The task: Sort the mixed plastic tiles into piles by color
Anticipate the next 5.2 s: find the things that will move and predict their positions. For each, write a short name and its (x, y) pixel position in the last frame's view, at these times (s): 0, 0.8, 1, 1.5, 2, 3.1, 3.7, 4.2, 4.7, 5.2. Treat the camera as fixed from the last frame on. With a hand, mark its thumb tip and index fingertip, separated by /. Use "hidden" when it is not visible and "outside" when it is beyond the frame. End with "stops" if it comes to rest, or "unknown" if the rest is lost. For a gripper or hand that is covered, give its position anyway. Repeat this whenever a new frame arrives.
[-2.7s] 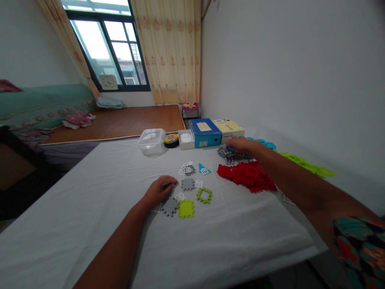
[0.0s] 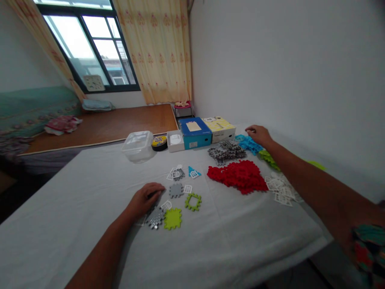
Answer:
blue triangular tile: (193, 172) (187, 180) (187, 182) (212, 148) hidden hidden hidden hidden hidden hidden
small white square tile: (194, 174) (194, 174) (194, 174) (194, 174) (194, 174) (190, 200) (294, 185) hidden hidden hidden
small white square tile: (188, 189) (188, 189) (188, 189) (188, 189) (188, 189) (188, 189) (188, 189) (188, 189) (198, 195) (226, 194)

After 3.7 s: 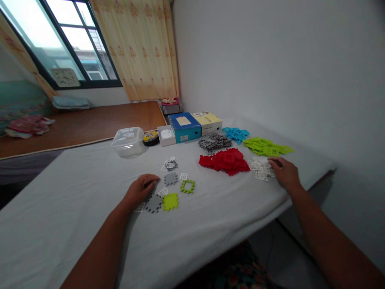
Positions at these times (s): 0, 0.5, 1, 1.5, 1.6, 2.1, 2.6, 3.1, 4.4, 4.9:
small white square tile: (183, 177) (183, 177) (191, 182) (215, 178) (231, 169) hidden hidden hidden hidden hidden
gray square tile: (171, 179) (171, 179) (171, 179) (171, 179) (171, 179) (171, 179) (170, 182) (186, 153) hidden hidden
gray hollow frame tile: (171, 165) (171, 165) (171, 165) (171, 165) (171, 165) (171, 165) (171, 165) (171, 165) (176, 164) (208, 135)
right hand: (271, 161)/(269, 160) (208, 184)/(200, 181) (193, 184)/(190, 183) (216, 179)/(214, 179) (235, 170)/(232, 169) (233, 165)/(230, 163) (175, 187)/(172, 181) (190, 151)/(191, 150) (179, 166)/(180, 167) (206, 135)/(206, 133)

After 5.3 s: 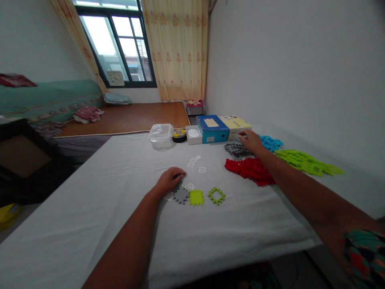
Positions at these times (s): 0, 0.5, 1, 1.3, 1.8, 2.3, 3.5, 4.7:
small white square tile: (202, 170) (207, 173) (211, 176) (211, 176) (228, 174) (299, 172) hidden hidden
small white round tile: (198, 157) (204, 164) (210, 171) (211, 172) (212, 174) (212, 174) (221, 180) hidden
small white square tile: (191, 165) (197, 172) (203, 180) (204, 179) stops
small white square tile: (194, 161) (198, 167) (203, 174) stops
left hand: (181, 177)/(185, 176) (181, 177)/(186, 176) (181, 177)/(186, 176) (181, 177)/(185, 176) (182, 176)/(185, 175) (182, 176)/(185, 175) (181, 175)/(184, 174) (171, 162)/(174, 163)
right hand: (232, 139)/(232, 136) (193, 174)/(189, 165) (212, 173)/(207, 169) (211, 179)/(207, 174) (227, 175)/(223, 174) (303, 170)/(301, 169) (223, 181)/(221, 183) (208, 183)/(203, 178)

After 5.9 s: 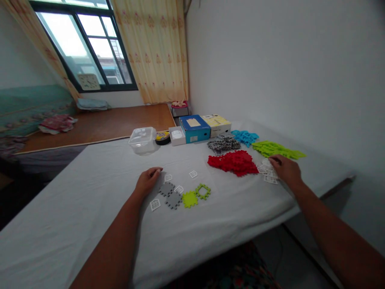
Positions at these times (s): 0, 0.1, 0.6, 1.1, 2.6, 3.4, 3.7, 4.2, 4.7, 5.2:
lime green hollow frame tile: (203, 192) (203, 192) (203, 192) (244, 159) hidden hidden hidden hidden hidden hidden
lime green square tile: (190, 199) (190, 199) (190, 199) (190, 199) (201, 195) (262, 145) hidden hidden hidden hidden
right hand: (270, 159)/(269, 159) (270, 159)/(270, 158) (207, 199)/(198, 186) (245, 165)/(244, 156) (206, 205)/(203, 195) (257, 149)/(257, 144) (231, 166)/(230, 153) (228, 178)/(223, 164) (252, 159)/(249, 150) (197, 185)/(190, 179)

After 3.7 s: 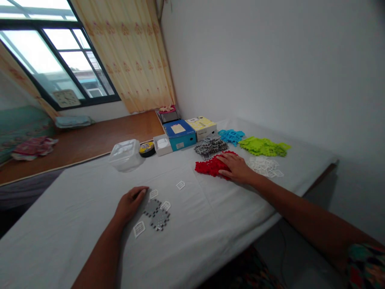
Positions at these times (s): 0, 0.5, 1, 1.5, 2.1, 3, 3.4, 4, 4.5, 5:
small white square tile: (180, 185) (180, 185) (180, 185) (180, 185) (183, 194) (257, 150) (253, 158) hidden hidden hidden
small white square tile: (165, 206) (165, 206) (165, 206) (165, 206) (165, 206) (165, 206) (165, 206) (167, 207) (181, 205) (261, 163)
right hand: (219, 171)/(217, 158) (217, 185)/(211, 170) (238, 162)/(235, 152) (184, 199)/(177, 193) (185, 197)/(185, 198) (258, 149)/(257, 148) (252, 155)/(249, 155) (172, 210)/(167, 206) (184, 205)/(187, 205) (262, 160)/(262, 162)

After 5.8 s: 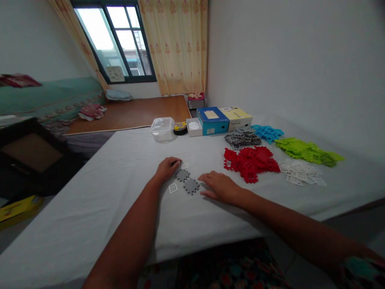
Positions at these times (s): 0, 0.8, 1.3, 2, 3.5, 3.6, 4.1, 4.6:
gray square tile: (191, 186) (245, 132) hidden hidden hidden hidden hidden hidden
small white square tile: (185, 165) (185, 165) (185, 165) (185, 165) (195, 172) (196, 172) (257, 163) (290, 160)
right hand: (202, 194)/(200, 182) (241, 135)/(240, 131) (230, 136)/(229, 133) (196, 182)/(190, 175) (195, 174)/(195, 172) (197, 173)/(197, 174) (260, 163)/(255, 162) (289, 157)/(287, 156)

